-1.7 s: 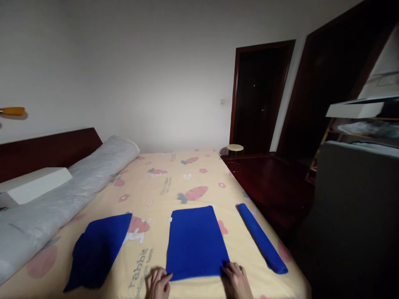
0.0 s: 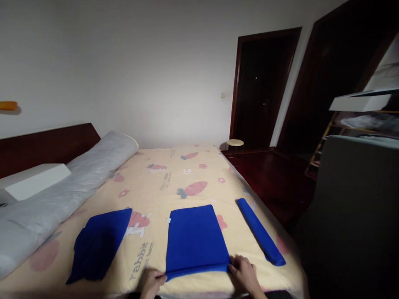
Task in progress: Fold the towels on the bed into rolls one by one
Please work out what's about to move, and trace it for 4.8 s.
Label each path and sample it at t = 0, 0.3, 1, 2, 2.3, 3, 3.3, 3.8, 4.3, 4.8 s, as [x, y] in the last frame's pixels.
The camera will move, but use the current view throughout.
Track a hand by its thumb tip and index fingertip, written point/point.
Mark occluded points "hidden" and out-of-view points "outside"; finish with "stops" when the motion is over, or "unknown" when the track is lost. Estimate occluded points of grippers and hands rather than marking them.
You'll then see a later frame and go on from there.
left hand: [170, 275]/[164, 284] [164, 270]/[165, 275] [168, 271]/[171, 263] [186, 270]/[188, 270] [185, 269]/[186, 271] [186, 262]/[188, 257] [190, 263]/[197, 261] [185, 267]/[191, 254] [181, 262]/[180, 247] [180, 262]/[182, 248]
right hand: [231, 264]/[233, 265] [230, 262]/[231, 259] [228, 261]/[226, 258] [212, 267]/[210, 260] [212, 266]/[211, 264] [215, 268]/[210, 258] [204, 271]/[195, 263] [207, 269]/[197, 253] [217, 255]/[215, 243] [204, 255]/[201, 244]

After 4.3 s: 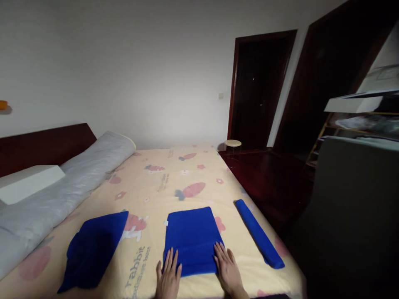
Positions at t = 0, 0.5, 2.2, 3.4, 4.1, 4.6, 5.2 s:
right hand: [216, 258]/[213, 246] [202, 259]/[199, 248] [220, 258]/[214, 250] [202, 249]/[202, 239] [205, 243]/[207, 234] [207, 240]/[208, 231] [216, 237]/[215, 231]

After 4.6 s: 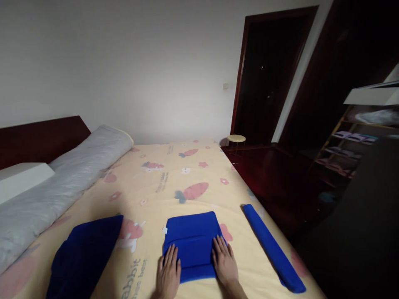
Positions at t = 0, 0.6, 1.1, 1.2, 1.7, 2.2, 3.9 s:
left hand: [178, 261]/[179, 247] [187, 260]/[191, 247] [188, 262]/[191, 247] unknown
right hand: [211, 251]/[211, 238] [221, 247]/[220, 238] [216, 236]/[214, 231] [217, 236]/[215, 231] [221, 236]/[219, 226] [200, 256]/[196, 245] [225, 271]/[217, 264]

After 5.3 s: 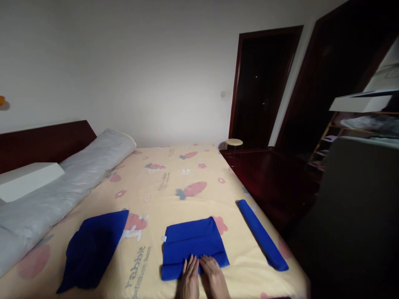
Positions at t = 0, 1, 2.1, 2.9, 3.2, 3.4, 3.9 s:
left hand: [192, 272]/[200, 259] [174, 264]/[176, 252] [180, 256]/[186, 246] [168, 234]/[170, 229] [170, 233]/[172, 231] [168, 233]/[170, 229] [168, 234]/[167, 224]
right hand: [207, 270]/[198, 259] [221, 252]/[217, 242] [201, 245]/[198, 235] [211, 227]/[210, 222] [212, 224]/[209, 220] [213, 224]/[210, 218] [214, 226]/[210, 217]

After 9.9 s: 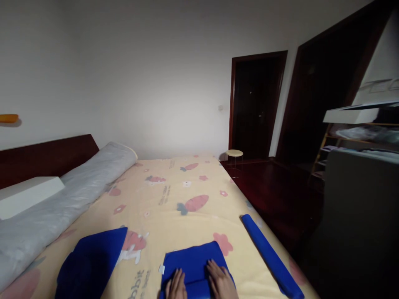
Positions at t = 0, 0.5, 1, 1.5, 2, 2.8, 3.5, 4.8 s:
blue towel with white tag: [196, 271] [194, 271] [196, 271] [197, 268] [197, 271] [196, 271] [197, 278] [199, 281]
left hand: [184, 284]/[190, 272] [173, 273]/[173, 259] [183, 268]/[181, 253] [177, 267]/[173, 252] [182, 278]/[186, 257] [169, 298]/[178, 283] outside/[179, 294] outside/[205, 294]
right hand: [208, 278]/[203, 266] [215, 260]/[214, 248] [196, 268]/[193, 254] [215, 258]/[214, 244] [228, 293]/[212, 273] [232, 290]/[221, 276] [235, 297]/[230, 287] outside

